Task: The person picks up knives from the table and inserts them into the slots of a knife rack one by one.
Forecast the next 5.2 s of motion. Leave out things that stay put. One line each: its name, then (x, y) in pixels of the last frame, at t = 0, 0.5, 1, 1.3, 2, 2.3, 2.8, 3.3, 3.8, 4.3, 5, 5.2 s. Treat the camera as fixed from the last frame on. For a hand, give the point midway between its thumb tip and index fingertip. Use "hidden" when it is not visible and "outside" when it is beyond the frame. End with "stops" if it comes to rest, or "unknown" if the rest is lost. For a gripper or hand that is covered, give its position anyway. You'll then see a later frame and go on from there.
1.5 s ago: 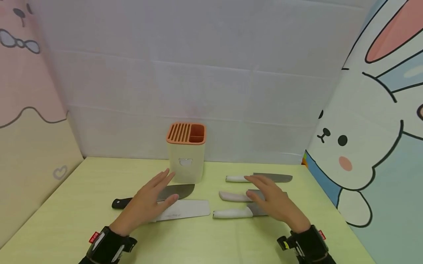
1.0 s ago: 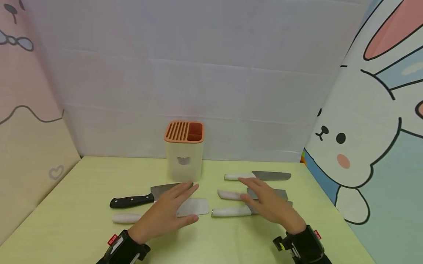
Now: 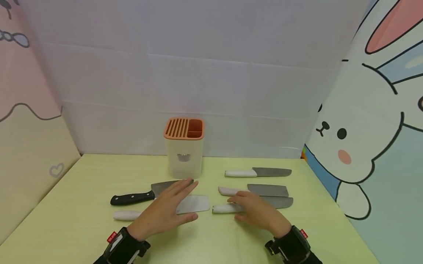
white-handled chef's knife: (251, 206) (251, 206) (251, 206) (252, 206) (246, 206) (242, 201) (236, 190) (230, 181) (227, 176) (224, 175) (220, 178) (219, 178)
right hand: (231, 210) (234, 209) (234, 208) (235, 208) (229, 206) (228, 200) (223, 186) (219, 173) (221, 163) (221, 162) (218, 163) (218, 163)

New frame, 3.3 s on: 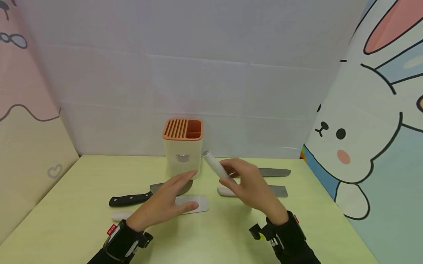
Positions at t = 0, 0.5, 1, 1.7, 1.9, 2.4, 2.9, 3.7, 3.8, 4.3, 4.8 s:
white-handled chef's knife: (229, 182) (226, 177) (222, 176) (219, 179) stops
left hand: (196, 187) (197, 184) (195, 177) (207, 155) (211, 147) (219, 140) (226, 140) stops
right hand: (218, 174) (220, 164) stops

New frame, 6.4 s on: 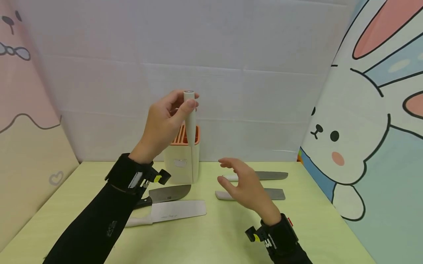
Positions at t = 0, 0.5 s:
white-handled chef's knife: (191, 142) (184, 129)
left hand: (195, 101) (188, 83)
right hand: (218, 171) (218, 185)

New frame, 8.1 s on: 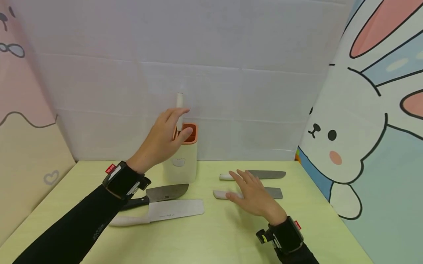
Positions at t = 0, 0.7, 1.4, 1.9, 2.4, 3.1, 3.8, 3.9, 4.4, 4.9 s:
left hand: (189, 121) (190, 168) (192, 185) (194, 190) stops

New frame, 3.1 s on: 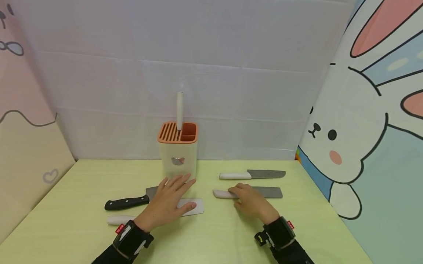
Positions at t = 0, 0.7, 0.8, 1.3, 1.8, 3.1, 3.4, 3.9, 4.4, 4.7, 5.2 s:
small square-tipped cleaver with pale handle: (248, 193) (249, 195) (249, 195) (248, 195) (247, 196) (247, 186) (247, 184) (245, 183) (246, 174) (242, 174) (232, 179)
right hand: (232, 197) (232, 199) (231, 199) (231, 200) (230, 201) (235, 183) (235, 181) (236, 175) (245, 163) (244, 162) (233, 168)

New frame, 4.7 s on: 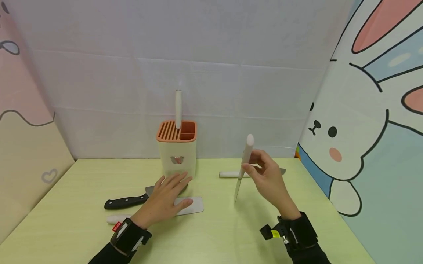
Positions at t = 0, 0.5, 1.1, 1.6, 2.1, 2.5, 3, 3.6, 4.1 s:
small square-tipped cleaver with pale handle: (241, 173) (231, 178) (221, 185) (219, 187) (218, 188) (214, 190) stops
left hand: (191, 189) (191, 187) (192, 183) (199, 168) (209, 156) (217, 158) (221, 161) stops
right hand: (243, 161) (232, 167) (222, 174) (220, 176) (218, 177) (213, 179) stops

